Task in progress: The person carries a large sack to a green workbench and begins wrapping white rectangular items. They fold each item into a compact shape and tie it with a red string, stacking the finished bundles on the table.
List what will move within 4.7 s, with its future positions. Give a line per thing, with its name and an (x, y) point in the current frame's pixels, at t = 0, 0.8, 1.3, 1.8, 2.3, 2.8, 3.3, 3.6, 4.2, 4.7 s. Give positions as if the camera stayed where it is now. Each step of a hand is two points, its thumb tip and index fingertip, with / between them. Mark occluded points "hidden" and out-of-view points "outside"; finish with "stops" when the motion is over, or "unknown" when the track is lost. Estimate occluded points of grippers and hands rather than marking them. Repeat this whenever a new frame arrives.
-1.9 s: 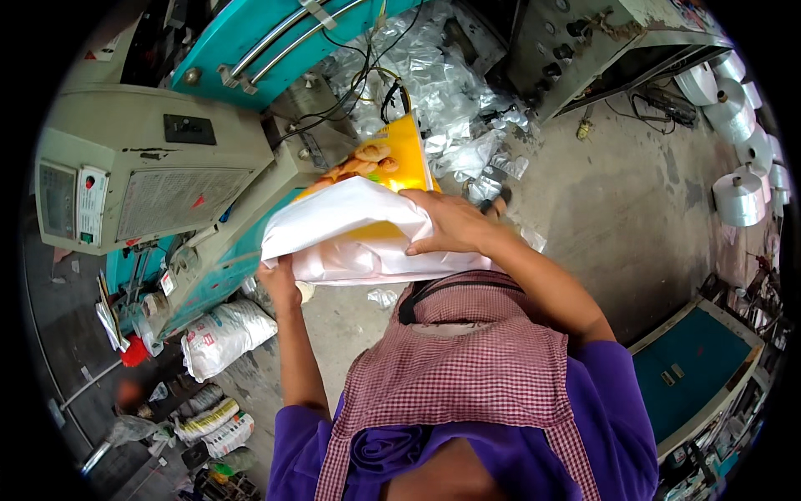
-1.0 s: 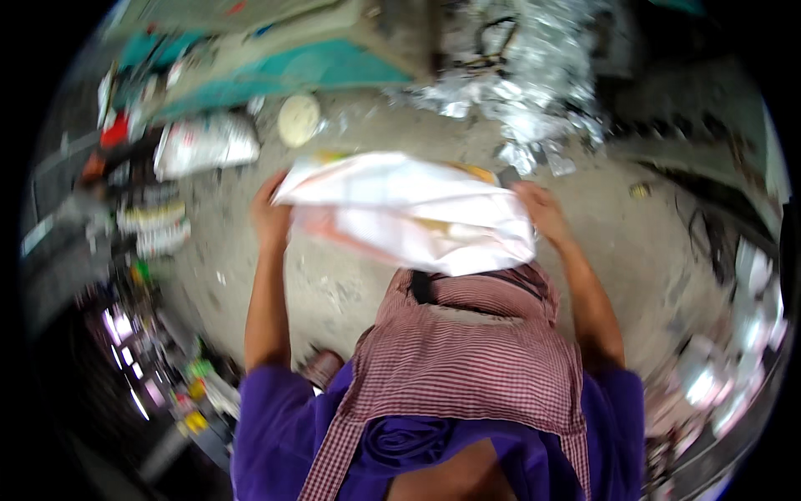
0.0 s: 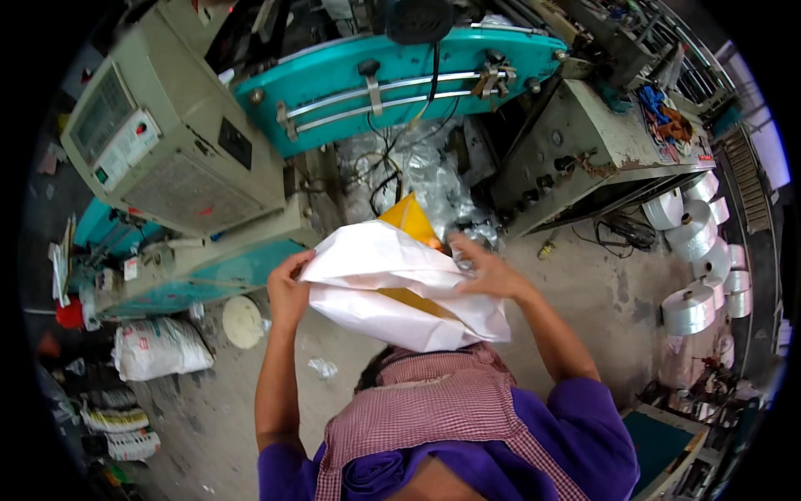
yellow and white woven sack: (400, 278) (448, 308) (482, 240) (450, 397) (513, 391) (542, 425) (499, 457) (473, 440) outside outside
left hand: (307, 275)/(308, 255) (356, 337)/(348, 320) (401, 297)/(328, 292) (348, 412)/(338, 400) (444, 429)/(400, 405) (481, 449)/(474, 439) (461, 462)/(416, 495) (409, 482)/(384, 482) outside outside
right hand: (456, 284)/(459, 240) (513, 261)/(500, 256) (491, 260)/(495, 215) (523, 383)/(510, 354) (542, 432)/(548, 404) (595, 367)/(590, 347) (541, 450)/(534, 439) (517, 368)/(509, 371) outside/(315, 494) (276, 462)/(258, 449)

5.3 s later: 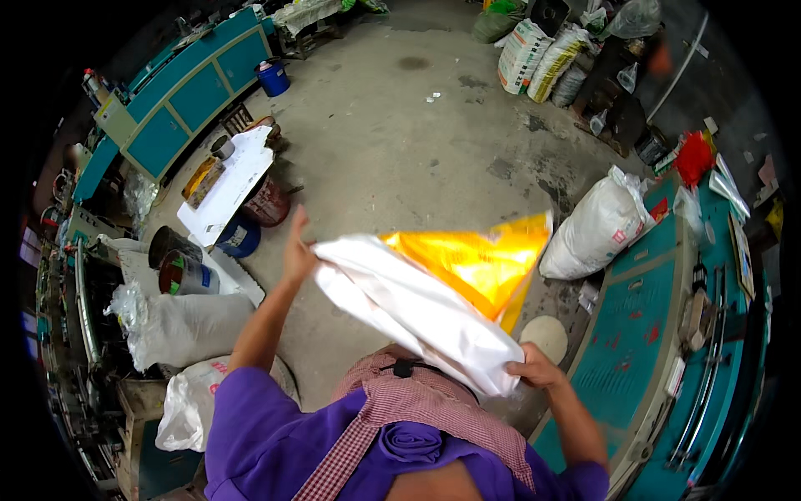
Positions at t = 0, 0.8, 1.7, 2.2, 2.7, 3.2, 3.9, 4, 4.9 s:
yellow and white woven sack: (432, 294) (553, 134) (601, 122) (595, 96) (629, 105) (661, 126) (692, 162) (697, 167) (726, 222)
left hand: (344, 253)/(331, 229) (530, 107)/(538, 87) (613, 80)/(625, 73) (593, 84)/(598, 86) (621, 85)/(623, 88) (655, 105)/(656, 109) (684, 135)/(683, 139) (690, 140)/(689, 144) (740, 218)/(740, 222)
right hand: (500, 358)/(485, 350) (558, 143)/(557, 141) (597, 129)/(595, 134) (615, 99)/(613, 104) (641, 104)/(638, 108) (665, 123)/(661, 127) (697, 156)/(692, 159) (704, 164)/(699, 167) (730, 202)/(726, 207)

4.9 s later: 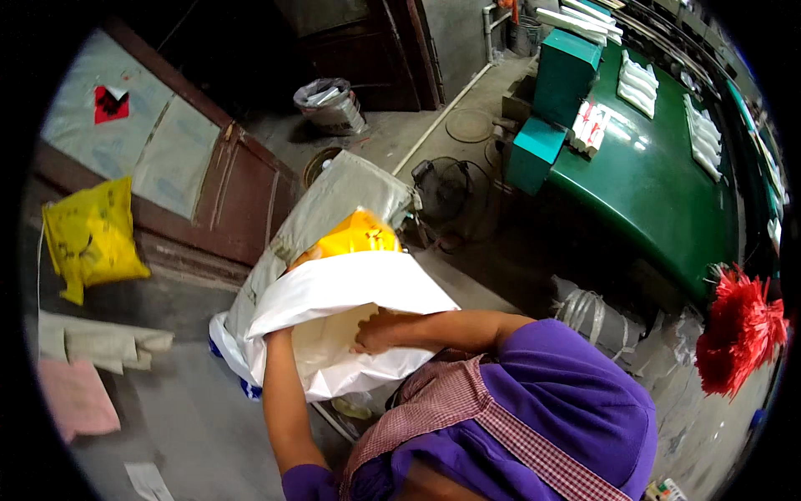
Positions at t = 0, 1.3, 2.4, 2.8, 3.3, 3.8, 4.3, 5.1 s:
yellow and white woven sack: (344, 307) (347, 285) (314, 260) (306, 241) stops
stack of white plastic bags: (703, 138) (703, 138) (703, 138) (703, 138) (703, 138) (703, 138) (703, 138) (703, 161)
left hand: (287, 287)/(282, 277) (342, 258)/(343, 250) (311, 259)/(315, 256) (352, 226)/(357, 216) (511, 209)/(520, 198) (617, 200)/(629, 189) (626, 179)/(626, 162) (620, 184)/(619, 168)
right hand: (351, 350)/(366, 341) (329, 284)/(336, 289) (330, 231)/(333, 224) (503, 304)/(506, 302) (562, 282)/(570, 274) (623, 273)/(628, 274) (705, 196)/(712, 188) (697, 144)/(703, 155)

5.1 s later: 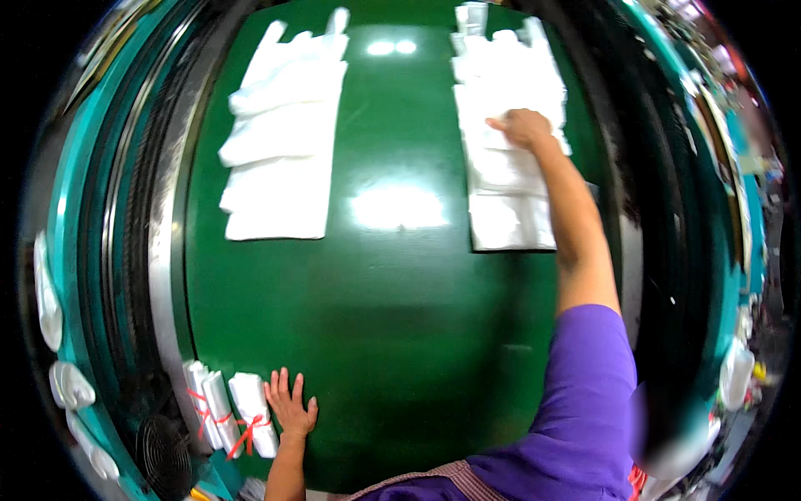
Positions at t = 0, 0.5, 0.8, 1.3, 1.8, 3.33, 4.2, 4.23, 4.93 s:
stack of white plastic bags: (511, 144) (495, 303) (427, 389) (427, 312) (424, 295) stops
bunch of red-tied white bag rolls: (232, 412) (232, 412) (232, 412) (232, 412) (226, 400) (215, 348) stops
white plastic bag packet: hidden hidden hidden hidden hidden (397, 420) (392, 441) stops
left hand: (313, 398)/(298, 375) (313, 386)/(301, 364) (350, 423)/(319, 392) (290, 425)/(259, 405) (241, 412)/(209, 396) (347, 470)/(348, 463) (377, 459)/(385, 453) (375, 469)/(384, 465) (382, 458)/(388, 453)
right hand: (484, 124)/(509, 128) (476, 290)/(505, 292) (427, 379)/(449, 389) (451, 335)/(446, 328) (253, 423)/(256, 397) (397, 449)/(396, 443) (400, 460)/(400, 451) (398, 462)/(398, 454) (401, 472)/(401, 465)

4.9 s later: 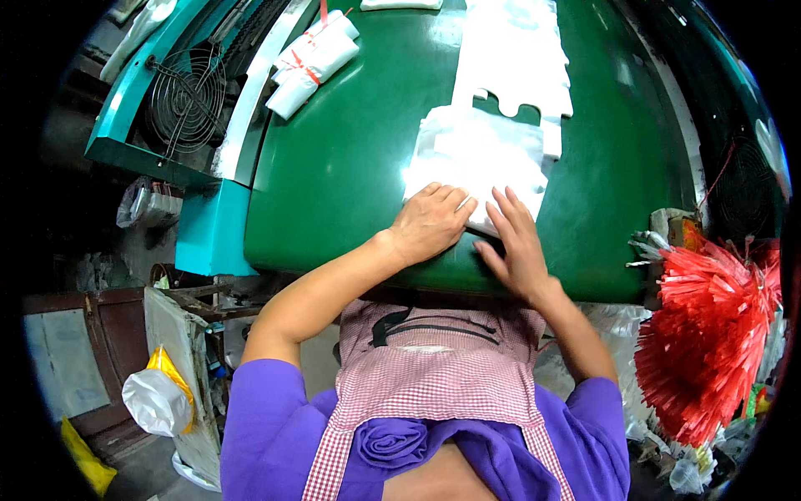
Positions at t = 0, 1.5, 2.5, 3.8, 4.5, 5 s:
bunch of red-tied white bag rolls: (313, 64) (313, 64) (313, 64) (313, 52) (297, 51) (305, 50)
white plastic bag packet: (478, 169) (479, 226) (459, 233) (410, 152) (332, 60) (334, 57)
white plastic bag packet: hidden hidden hidden hidden (499, 65) (467, 187)
red plastic string: hidden hidden (498, 210) (423, 163) (342, 50) (342, 50)
left hand: (461, 221)/(473, 198) (464, 226)/(470, 198) (446, 220)/(460, 202) (318, 67)/(314, 54) (322, 82)/(314, 62) (383, 287)/(413, 259)
right hand: (484, 247)/(492, 206) (579, 217)/(576, 205) (461, 222)/(452, 224) (445, 184)/(432, 138) (463, 79)/(469, 70) (500, 295)/(499, 242)

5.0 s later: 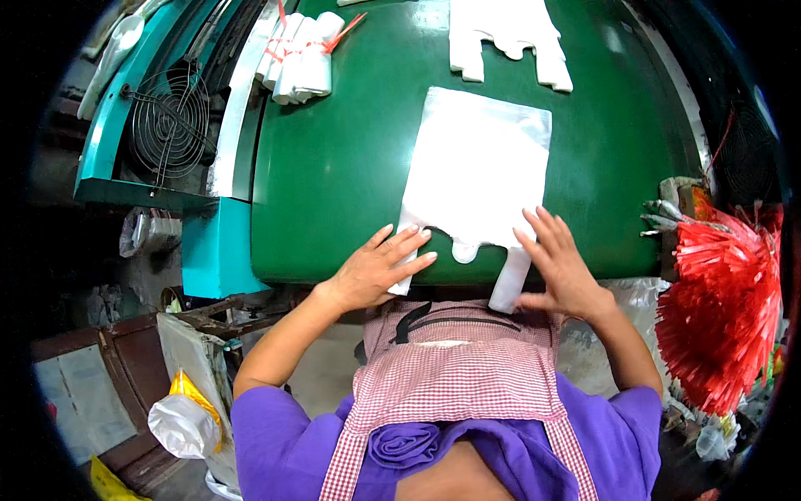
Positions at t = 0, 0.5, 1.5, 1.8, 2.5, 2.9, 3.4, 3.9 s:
white plastic bag packet: (478, 175) (483, 165) (480, 149) (473, 208) (473, 218) (480, 206) (431, 230) (461, 224)
red plastic string: hidden hidden hidden hidden hidden hidden (638, 192) (464, 164)
left hand: (401, 286)/(430, 254) (459, 217)/(467, 201) (465, 190)/(467, 182) (439, 233)/(455, 224) (436, 246)/(453, 224) (467, 208)/(476, 178) (433, 227)/(436, 217) (439, 205)/(450, 195)
right hand: (522, 283)/(517, 229) (517, 240)/(513, 226) (504, 253)/(502, 225) (515, 209)/(506, 185) (496, 268)/(508, 224) (594, 192)/(597, 179) (573, 200)/(567, 192) (463, 257)/(456, 250)

